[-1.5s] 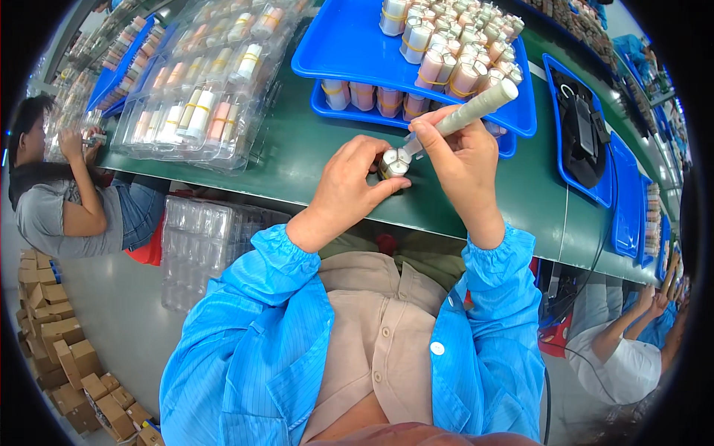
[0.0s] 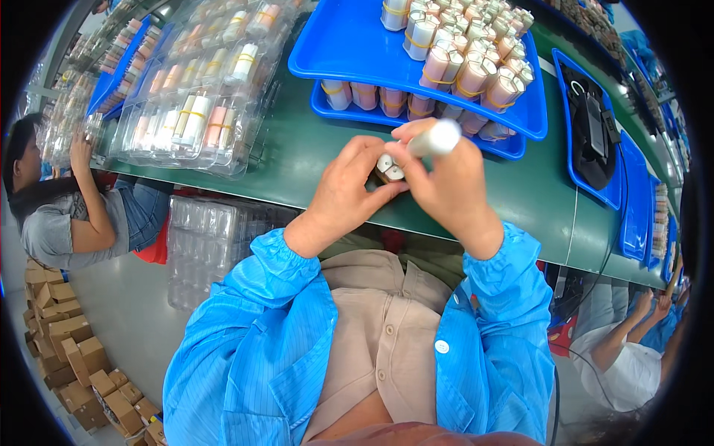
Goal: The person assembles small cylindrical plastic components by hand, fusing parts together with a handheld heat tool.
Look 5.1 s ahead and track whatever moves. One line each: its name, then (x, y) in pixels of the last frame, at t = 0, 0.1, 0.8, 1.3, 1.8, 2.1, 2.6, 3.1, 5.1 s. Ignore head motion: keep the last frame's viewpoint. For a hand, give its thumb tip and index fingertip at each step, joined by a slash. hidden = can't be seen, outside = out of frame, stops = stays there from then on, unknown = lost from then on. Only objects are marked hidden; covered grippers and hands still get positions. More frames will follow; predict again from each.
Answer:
rubber-banded bundle of white cylinders: (389, 168) (378, 171) (352, 166) (342, 156) (362, 157) (354, 161) (368, 164) (481, 290) hidden
tape-wrapped pen-shaped hand tool: (430, 143) (394, 180) (431, 139) (447, 144) (458, 142) (467, 163) (481, 199) (489, 304) (607, 317)
left hand: (392, 183)/(392, 150) (390, 183)/(391, 149) (330, 166)/(361, 124) (327, 168)/(339, 109) (359, 170)/(353, 124) (340, 170)/(343, 123) (356, 179)/(354, 129) (463, 302)/(480, 276) (472, 195)/(478, 187)
right hand: (395, 151)/(404, 137) (391, 159)/(396, 145) (395, 151)/(408, 143) (407, 147)/(417, 143) (412, 144)/(423, 141) unknown

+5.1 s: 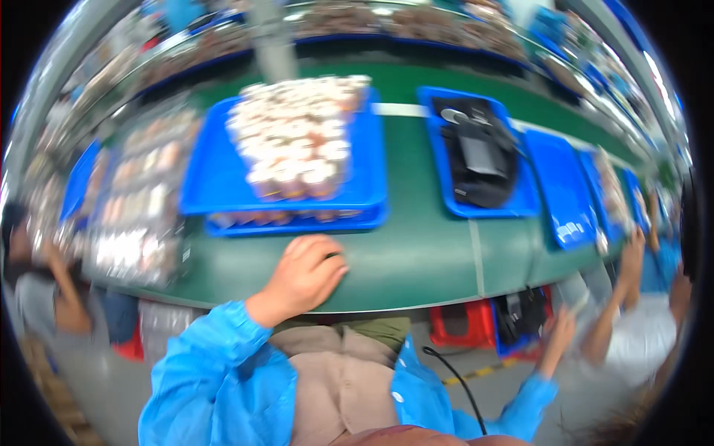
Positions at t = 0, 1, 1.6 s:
tape-wrapped pen-shaped hand tool: (576, 306) (356, 239) (332, 238)
left hand: (339, 267)/(337, 260) (300, 275)/(280, 249) (310, 288)/(290, 258)
right hand: (558, 310)/(555, 315) (331, 243)/(346, 242) (298, 252)/(309, 243)

